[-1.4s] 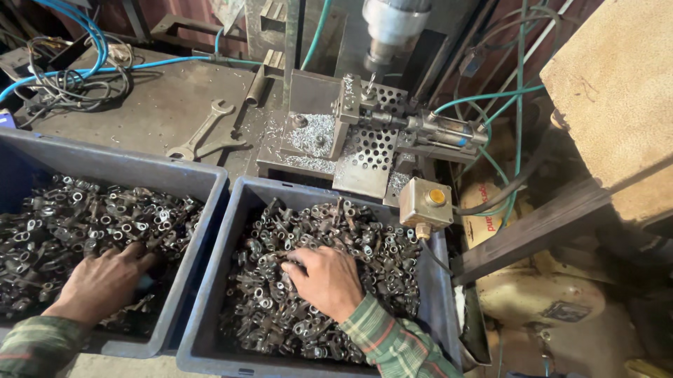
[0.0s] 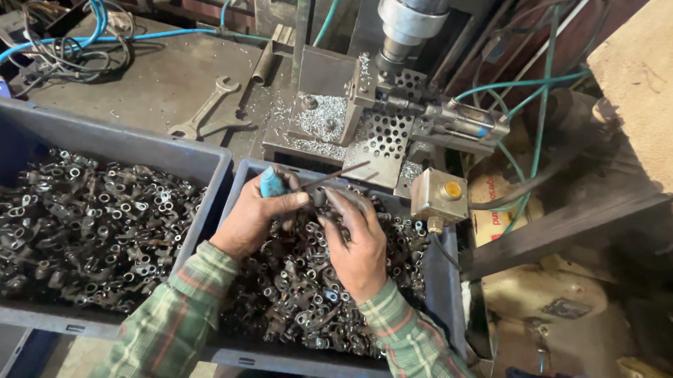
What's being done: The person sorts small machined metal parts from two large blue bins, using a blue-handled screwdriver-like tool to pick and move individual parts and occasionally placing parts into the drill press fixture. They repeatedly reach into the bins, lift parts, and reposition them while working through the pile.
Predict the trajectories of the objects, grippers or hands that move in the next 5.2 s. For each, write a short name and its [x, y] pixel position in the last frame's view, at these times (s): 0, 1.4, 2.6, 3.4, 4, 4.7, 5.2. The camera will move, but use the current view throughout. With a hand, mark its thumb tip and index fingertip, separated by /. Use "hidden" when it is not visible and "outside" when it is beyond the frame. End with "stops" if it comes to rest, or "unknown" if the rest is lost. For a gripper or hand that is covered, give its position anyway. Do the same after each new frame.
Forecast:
blue-handled screwdriver: [298, 187] [252, 163] [322, 21] [175, 182] [171, 236] stops
small metal rocker arm: [319, 202] [277, 234] [246, 238] [379, 181] [393, 90] stops
left hand: [304, 199]/[296, 194] [261, 169]/[250, 169] [322, 39]/[314, 24] [173, 208]/[165, 197] [147, 261]/[174, 244] [155, 257]/[162, 255] [157, 258]/[181, 237]
right hand: [323, 220]/[332, 189] [284, 236]/[279, 225] [243, 240]/[247, 210] [372, 186]/[371, 170] [395, 99]/[398, 93] [441, 181]/[450, 176] [428, 190]/[441, 189]

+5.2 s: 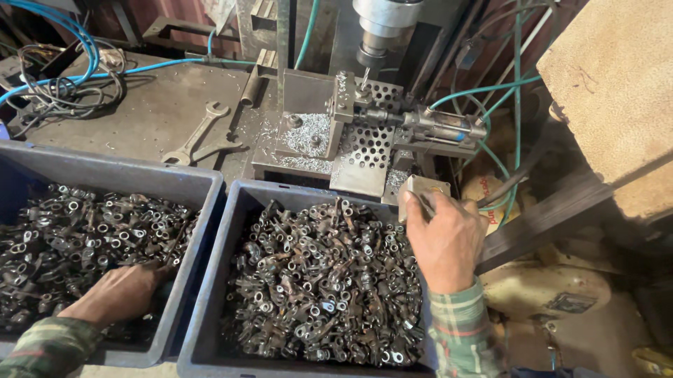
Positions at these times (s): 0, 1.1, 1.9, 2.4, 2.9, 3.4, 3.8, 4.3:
blue-handled screwdriver: [166, 265] [294, 200] [248, 193] [251, 193] [249, 195] [251, 195] [252, 194] [287, 126]
small metal rocker arm: hidden [311, 218] [284, 261] [288, 256] [284, 233] [286, 233] [286, 234] [296, 236]
left hand: [152, 290]/[175, 266] [302, 242]/[304, 202] [247, 195]/[255, 184] [247, 195]/[255, 189] [246, 194]/[251, 191] [246, 194]/[252, 192] [248, 196]/[251, 192] [291, 134]/[285, 132]
right hand: [407, 199]/[420, 196] [312, 227]/[304, 208] [274, 269]/[274, 247] [273, 268]/[274, 244] [291, 244]/[288, 223] [291, 242]/[292, 232] stops

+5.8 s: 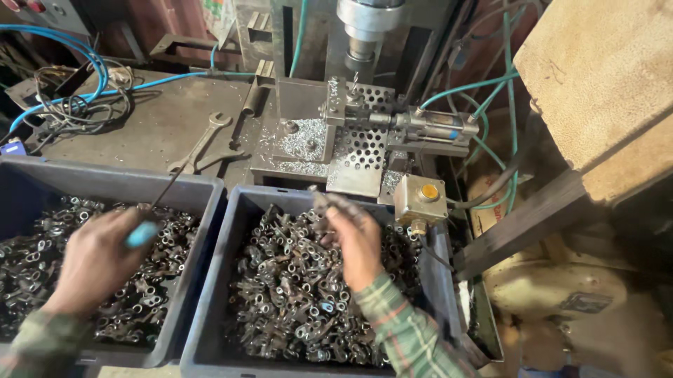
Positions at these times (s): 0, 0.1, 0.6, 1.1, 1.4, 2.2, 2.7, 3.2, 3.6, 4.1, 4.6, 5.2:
blue-handled screwdriver: [154, 208] [133, 251] [149, 288] [150, 286] [143, 288] [125, 260] [194, 205] [293, 213] [298, 219] [288, 215] [289, 213] [297, 180]
small metal rocker arm: [322, 202] [343, 193] [360, 108] [353, 105] stops
small metal rocker arm: hidden hidden hidden hidden hidden hidden [293, 225] [310, 209] [313, 213] [300, 229] [300, 229] [301, 236]
left hand: [158, 233]/[147, 223] [136, 263]/[131, 255] [138, 301]/[144, 288] [138, 308]/[141, 291] [131, 315]/[138, 297] [135, 270]/[121, 257] [204, 198]/[195, 197] [303, 230]/[294, 219] [305, 232]/[294, 212] [293, 225]/[284, 213] [295, 224]/[286, 213] [308, 188]/[294, 182]
right hand: [333, 211]/[325, 200] [347, 195]/[340, 184] [367, 114]/[369, 110] [378, 162]/[389, 151] [399, 201]/[419, 195] [284, 249]/[295, 244] [287, 237]/[285, 218] [322, 214]/[312, 208] [322, 215]/[320, 207] [307, 246]/[298, 221] [304, 250]/[293, 223] [293, 246]/[289, 229]

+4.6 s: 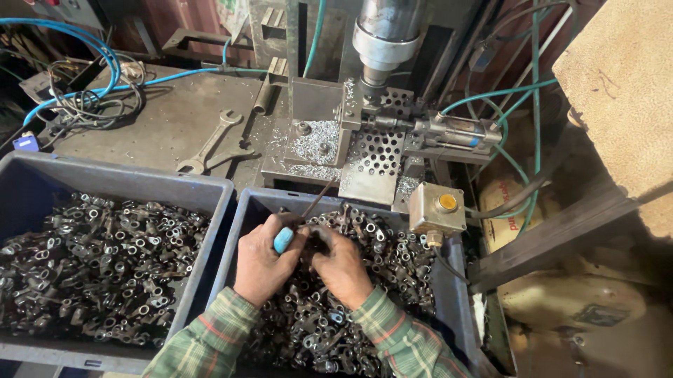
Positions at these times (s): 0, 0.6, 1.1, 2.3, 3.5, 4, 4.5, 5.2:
blue-handled screwdriver: [300, 219] [310, 188] [377, 102] [338, 118] [179, 268] [175, 269] [172, 261] [192, 204]
small metal rocker arm: [311, 237] [312, 243] [306, 233] [315, 219] [378, 113] [373, 107] stops
left hand: [306, 231]/[297, 219] [322, 196]/[308, 189] [371, 109]/[363, 99] [358, 127]/[338, 119] [161, 275]/[173, 261] [160, 270]/[170, 258] [157, 272]/[170, 254] [222, 206]/[208, 198]
right hand: [315, 256]/[304, 228] [303, 252]/[299, 234] [305, 246]/[300, 224] [318, 232]/[317, 214] [383, 117]/[383, 115] [430, 197]/[438, 191] [422, 219]/[449, 200] [312, 242]/[313, 218]

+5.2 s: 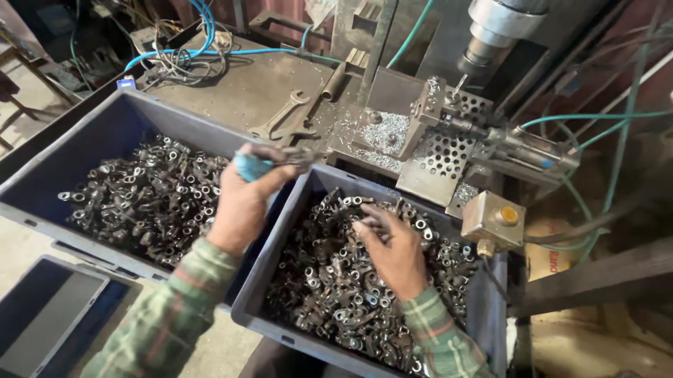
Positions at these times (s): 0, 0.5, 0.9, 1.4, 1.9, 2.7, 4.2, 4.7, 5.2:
blue-handled screwdriver: [265, 164] [345, 197] [295, 147] [199, 126] [47, 139] [199, 157] [344, 150] [455, 102] [415, 99]
small metal rocker arm: [372, 225] [375, 208] [390, 209] [395, 214] [389, 216] [390, 212] [385, 205] [382, 206] [401, 197]
left hand: [290, 172]/[280, 162] [359, 207]/[358, 181] [308, 159]/[305, 148] [213, 116]/[211, 119] [78, 112]/[87, 112] [211, 174]/[216, 162] [364, 166]/[347, 141] [450, 114]/[435, 112] [425, 116]/[407, 121]
right hand: [359, 227]/[364, 206] [385, 215]/[375, 198] [417, 202]/[398, 212] [422, 203]/[404, 209] [414, 200]/[408, 204] [425, 202]/[405, 211] [387, 216]/[387, 205] [379, 217]/[381, 206] [397, 212]/[402, 198]

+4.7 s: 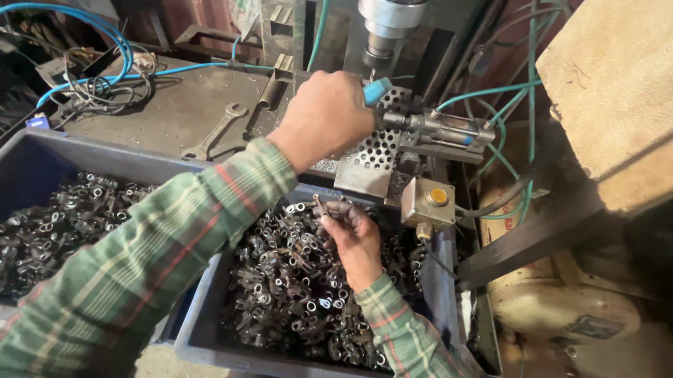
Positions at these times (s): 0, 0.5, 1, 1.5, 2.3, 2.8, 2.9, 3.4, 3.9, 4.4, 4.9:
blue-handled screwdriver: [368, 94] [334, 97] [154, 181] [159, 242] [163, 245] [170, 248] [170, 248] [165, 247] [158, 246] [159, 244] [167, 241]
small metal rocker arm: [321, 207] [338, 195] [366, 178] [376, 106] [370, 105] [370, 105] [370, 105] [370, 105] [370, 105] [370, 105] hidden
handful of small metal parts: hidden hidden hidden hidden hidden hidden hidden [317, 239] [327, 228] [355, 242] [405, 333]
left hand: [365, 107]/[353, 107] [346, 112]/[331, 119] [165, 197]/[156, 183] [155, 258]/[169, 242] [154, 258]/[165, 247] [156, 269]/[173, 256] [157, 267]/[175, 254] [161, 270]/[170, 253] [159, 258]/[160, 254] [159, 256]/[164, 248] [159, 259]/[173, 241]
right hand: [324, 219]/[325, 207] [341, 210]/[345, 195] [370, 188]/[368, 176] [386, 110]/[389, 104] [432, 183]/[443, 181] [401, 215]/[429, 198] [353, 251]/[364, 226] [286, 253]/[303, 230] [311, 253]/[324, 225] [343, 260]/[346, 233] [391, 342]/[399, 317]

